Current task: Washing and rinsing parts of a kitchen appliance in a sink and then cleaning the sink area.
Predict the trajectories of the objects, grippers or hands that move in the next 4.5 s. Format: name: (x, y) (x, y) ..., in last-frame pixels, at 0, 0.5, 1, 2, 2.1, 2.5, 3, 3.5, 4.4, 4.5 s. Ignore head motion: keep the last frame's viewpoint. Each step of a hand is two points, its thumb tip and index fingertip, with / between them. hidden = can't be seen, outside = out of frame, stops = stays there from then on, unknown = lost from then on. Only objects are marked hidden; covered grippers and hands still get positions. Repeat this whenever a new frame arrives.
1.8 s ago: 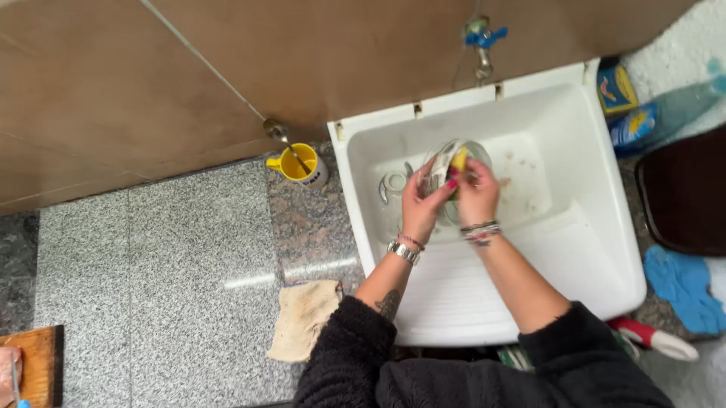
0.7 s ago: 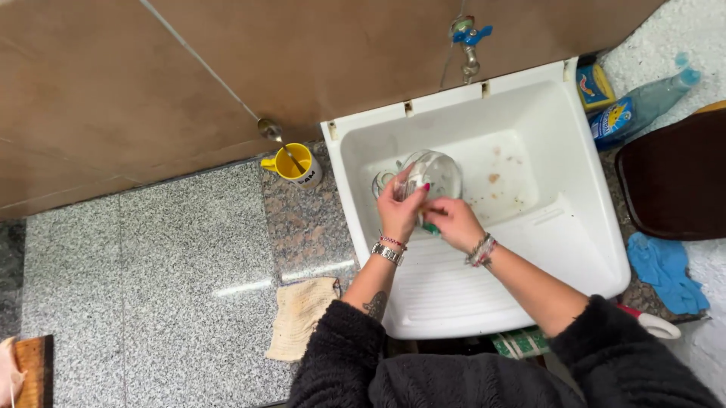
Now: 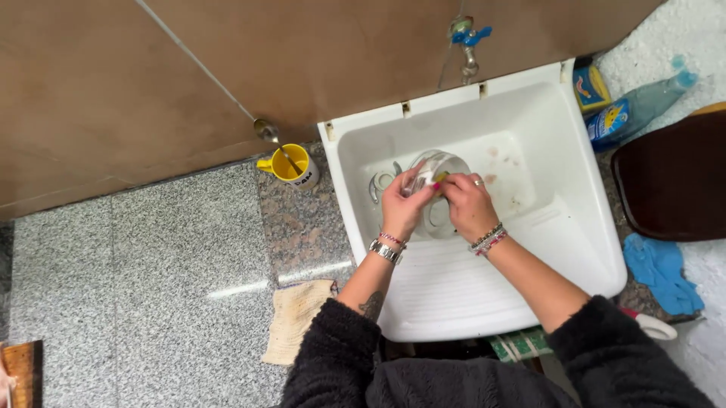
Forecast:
clear food processor lid with feed tube: (438, 184) (438, 187) (445, 184) (436, 202) (439, 200) (437, 196) (452, 202) (452, 204) (442, 178) (438, 182)
yellow and green sponge: (441, 180) (449, 184) (441, 216) (456, 186) (469, 175) (465, 177) (479, 191) (474, 186) (468, 229) (493, 225)
left hand: (431, 187)/(424, 165) (435, 190)/(425, 170) (440, 185)/(430, 164) (444, 226)/(437, 194) (446, 230)/(437, 191) (440, 227)/(434, 188) (453, 233)/(445, 195) (460, 213)/(446, 188) (431, 189)/(419, 169) (424, 184)/(413, 168)
right hand: (456, 193)/(444, 185) (458, 203)/(441, 195) (453, 193)/(447, 186) (463, 188)/(465, 180) (469, 181)/(472, 166) (462, 181)/(465, 165) (470, 193)/(468, 179) (489, 189)/(483, 174) (463, 223)/(466, 221) (494, 228)/(501, 200)

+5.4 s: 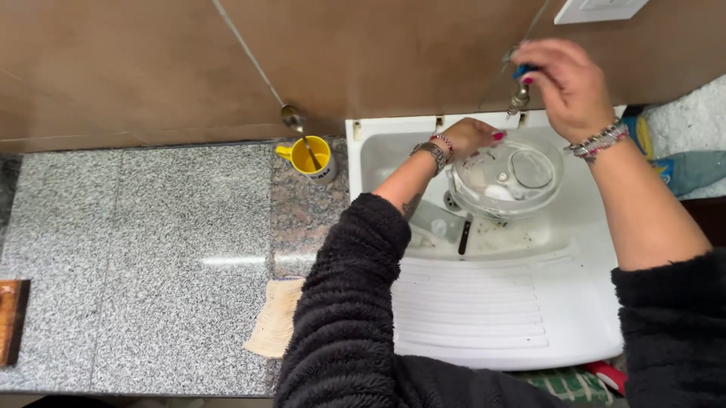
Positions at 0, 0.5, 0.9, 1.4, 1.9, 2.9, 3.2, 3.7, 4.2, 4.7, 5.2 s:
clear food processor lid with feed tube: (505, 176) (498, 190) (516, 158) (526, 166) (495, 165) (475, 161) (475, 162) (464, 165) (489, 177) (515, 154) (523, 173)
left hand: (499, 141)/(501, 138) (503, 155)/(510, 147) (487, 139)/(482, 139) (497, 149)/(490, 124) (477, 150)/(473, 123) (469, 151)/(462, 135) (468, 147)/(463, 134) (454, 155)/(457, 130) (490, 144)/(482, 136) (474, 150)/(474, 155) (498, 127)/(494, 144)
right hand: (524, 75)/(517, 72) (526, 152)/(515, 155) (555, 129)/(565, 122) (565, 157)/(581, 143) (524, 161)/(548, 139) (518, 151)/(496, 137) (500, 152)/(507, 133) (478, 148)/(476, 126) (523, 148)/(519, 155) (538, 149)/(551, 153) (519, 193)/(555, 187)

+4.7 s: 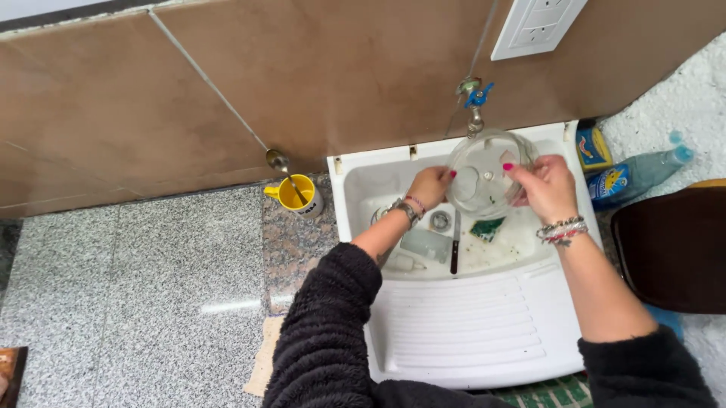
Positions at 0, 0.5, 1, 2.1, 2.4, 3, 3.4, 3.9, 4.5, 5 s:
clear food processor lid with feed tube: (490, 173) (501, 191) (487, 172) (437, 204) (465, 210) (472, 202) (451, 198) (470, 191) (456, 189) (442, 197)
left hand: (453, 171)/(455, 175) (475, 149)/(474, 165) (459, 155)/(466, 147) (401, 191)/(410, 187) (422, 172)/(424, 178) (466, 156)/(456, 160) (402, 161)/(423, 199) (430, 176)/(449, 187) (435, 197)/(419, 186) (414, 226)/(413, 218)
right hand: (509, 168)/(522, 171) (495, 209)/(527, 202) (476, 212)/(475, 211) (451, 177)/(445, 142) (449, 180)/(464, 156) (462, 184)/(470, 154) (473, 163)/(455, 135) (479, 133)/(463, 138) (476, 145)/(462, 142) (454, 142)/(440, 145)

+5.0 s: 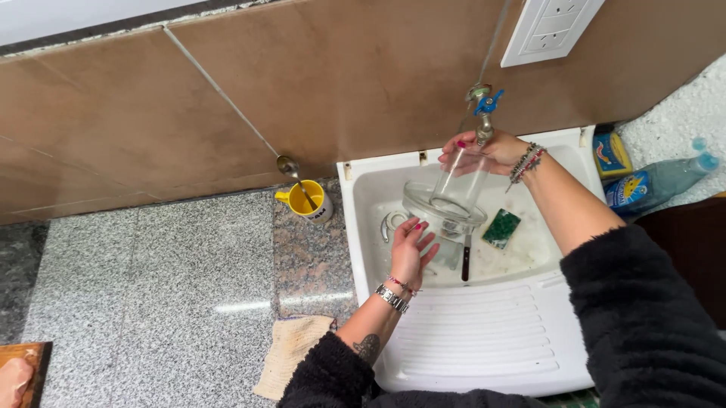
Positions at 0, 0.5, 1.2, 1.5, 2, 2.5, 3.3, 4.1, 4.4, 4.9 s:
clear food processor lid with feed tube: (449, 199) (463, 193) (500, 188) (510, 182) (489, 195) (499, 181) (455, 193) (453, 196) (464, 183) (502, 190)
left hand: (422, 228)/(421, 220) (426, 197)/(427, 185) (462, 173)/(464, 171) (489, 156)/(496, 149) (491, 165)/(494, 156) (464, 176)/(467, 177) (411, 225)/(456, 233) (445, 214)/(409, 185) (426, 216)/(405, 186) (424, 178)/(451, 175)
right hand: (462, 144)/(447, 147) (508, 153)/(497, 146) (547, 205)/(542, 197) (577, 214)/(534, 209) (482, 251)/(474, 218) (477, 231)/(483, 195) (471, 162)/(455, 151) (491, 162)/(480, 162) (498, 161)/(485, 150) (539, 176)/(541, 168)

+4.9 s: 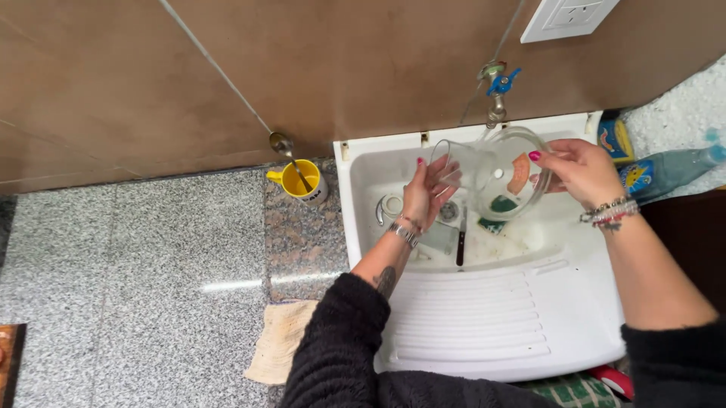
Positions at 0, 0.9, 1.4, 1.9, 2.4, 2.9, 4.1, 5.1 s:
clear food processor lid with feed tube: (499, 172) (495, 239) (343, 190) (314, 204) (308, 218) (296, 219) stops
yellow and green sponge: (497, 215) (497, 215) (497, 215) (497, 215) (497, 215) (497, 215) (485, 181) (465, 228)
clear plastic food pusher cup: (440, 239) (440, 239) (440, 239) (440, 239) (440, 239) (440, 239) (451, 211) (463, 181)
left hand: (419, 159)/(447, 157) (442, 265)/(437, 248) (310, 221)/(295, 202) (289, 208)/(292, 198) (277, 216)/(277, 203) (286, 242)/(240, 206) (435, 192)/(455, 198) (472, 182)/(470, 178)
right hand: (539, 159)/(540, 150) (492, 287)/(491, 263) (357, 240)/(354, 217) (296, 252)/(289, 241) (310, 280)/(296, 265) (464, 245)/(460, 228) (462, 192)/(460, 173) (505, 198)/(494, 198)

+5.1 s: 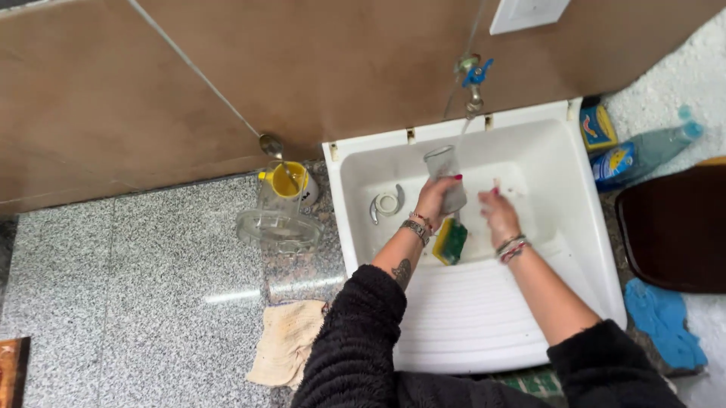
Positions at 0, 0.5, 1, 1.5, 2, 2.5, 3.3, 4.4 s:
clear plastic food pusher cup: (446, 179) (450, 162) (440, 177) (452, 167) (430, 155) (434, 182) (467, 165) (479, 160)
left hand: (456, 180)/(454, 176) (423, 157)/(435, 159) (402, 178)/(421, 180) (408, 186)/(420, 197) (416, 156)/(412, 164) (410, 186)/(430, 194) (425, 200)/(433, 211) (464, 158)/(462, 150)
right hand: (492, 194)/(482, 194) (463, 144)/(459, 133) (458, 170)/(461, 142) (444, 174)/(454, 147) (458, 163)/(453, 140) (453, 181)/(441, 151) (453, 173)/(475, 140) (504, 173)/(502, 151)

